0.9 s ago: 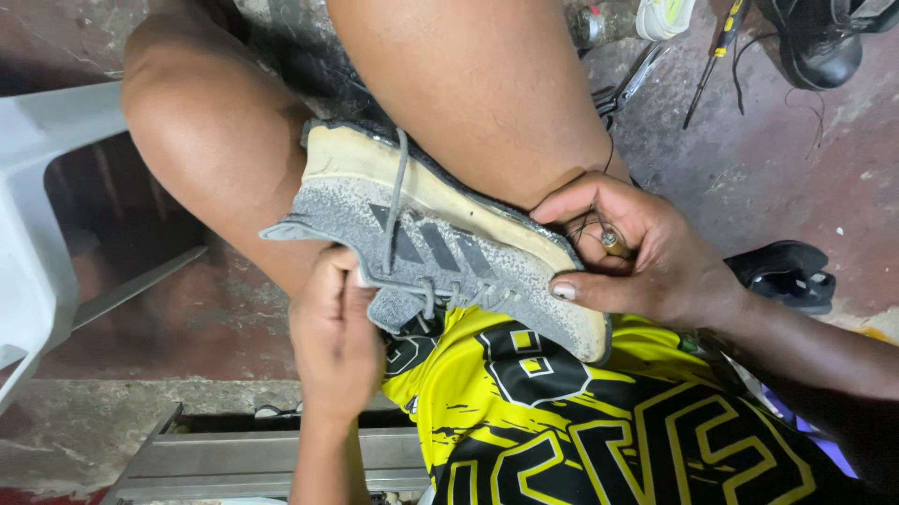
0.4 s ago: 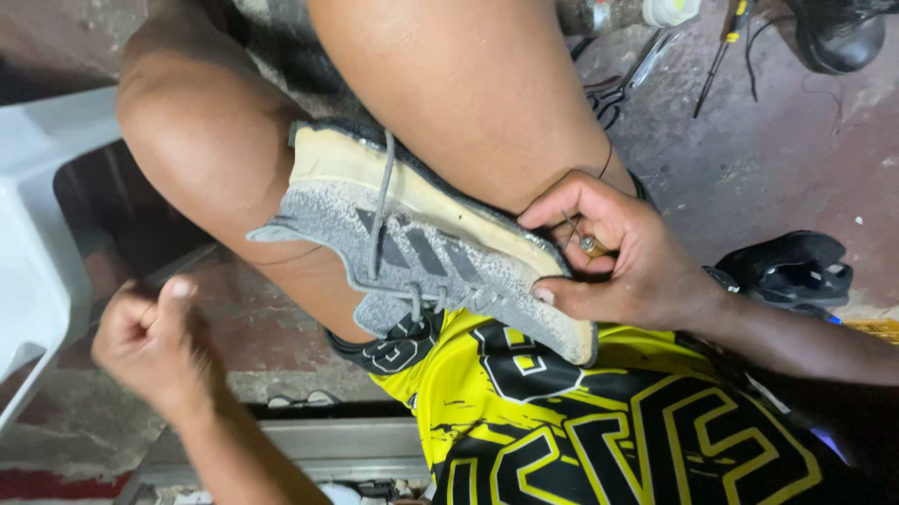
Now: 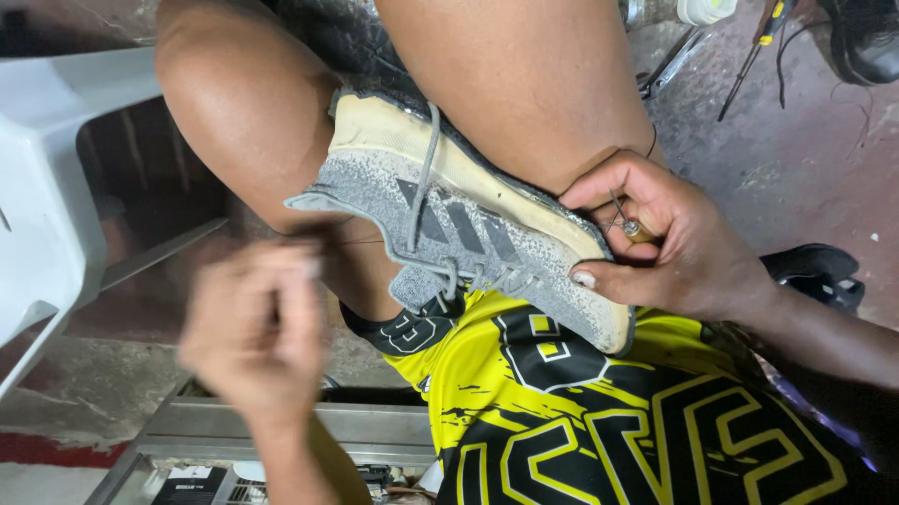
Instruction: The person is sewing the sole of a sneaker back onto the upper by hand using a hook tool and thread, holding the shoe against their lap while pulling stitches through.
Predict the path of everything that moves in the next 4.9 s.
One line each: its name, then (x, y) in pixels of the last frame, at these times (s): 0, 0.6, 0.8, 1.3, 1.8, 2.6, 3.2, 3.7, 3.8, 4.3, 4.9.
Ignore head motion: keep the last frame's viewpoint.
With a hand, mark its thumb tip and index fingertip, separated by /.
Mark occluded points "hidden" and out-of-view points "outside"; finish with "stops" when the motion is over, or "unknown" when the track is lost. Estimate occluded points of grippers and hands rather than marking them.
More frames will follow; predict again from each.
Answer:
grey knit sneaker with cream sole: (466, 220) (466, 237) (475, 230) (494, 229) (499, 223) (467, 236) (462, 243) (450, 235) (452, 229) (461, 230) (420, 244)
hook awl with wooden handle: (634, 229) (696, 253) (683, 237) (652, 223) (658, 228) (716, 193) (604, 169) (566, 168) (584, 160) (627, 212) (592, 282)
black sewing thread: (615, 213) (604, 227) (609, 231) (316, 269) (326, 253) (632, 225) (314, 265) (430, 239) (455, 233) (586, 204) (602, 188)
left hand: (307, 264)/(304, 253) (438, 282)/(435, 241) (402, 263)/(376, 278) (152, 256)/(180, 306) (405, 277)/(408, 252) (431, 273)/(428, 258) (429, 289)/(432, 240) (404, 264)/(391, 251) (415, 293)/(408, 247) (521, 272)/(496, 244) (482, 296)/(466, 263)
right hand: (582, 283)/(571, 213) (653, 330)/(623, 202) (626, 307)/(601, 189) (603, 288)/(592, 202) (606, 299)/(595, 211) (718, 171)/(699, 194) (582, 189)/(596, 223) (538, 191)/(563, 221) (558, 183)/(581, 212) (622, 173)/(602, 221) (626, 288)/(582, 261)

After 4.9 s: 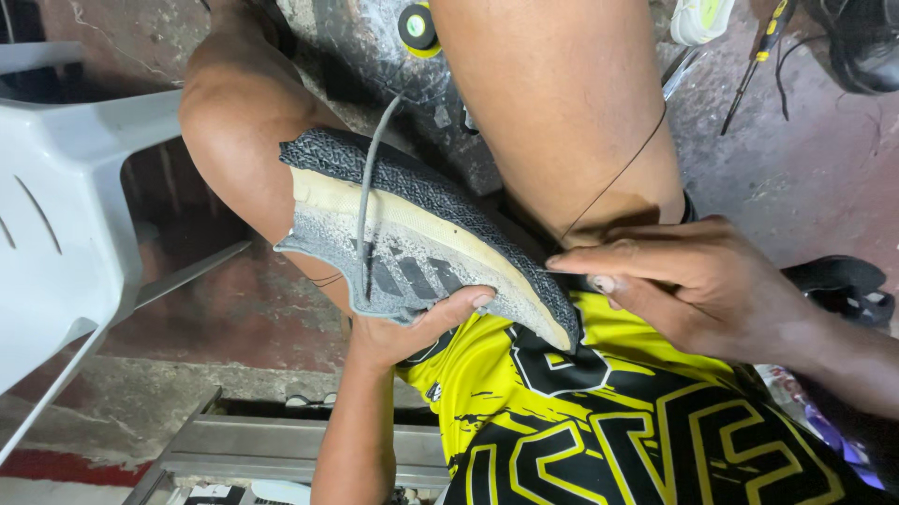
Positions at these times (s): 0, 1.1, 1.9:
grey knit sneaker with cream sole: (420, 247) (444, 230) (442, 220)
hook awl with wooden handle: (584, 278) (564, 242) hidden
left hand: (481, 294)/(464, 263) (513, 291)/(465, 243) (517, 279)/(466, 244)
right hand: (617, 282)/(574, 258) (622, 243)/(564, 234) (627, 264)/(554, 237)

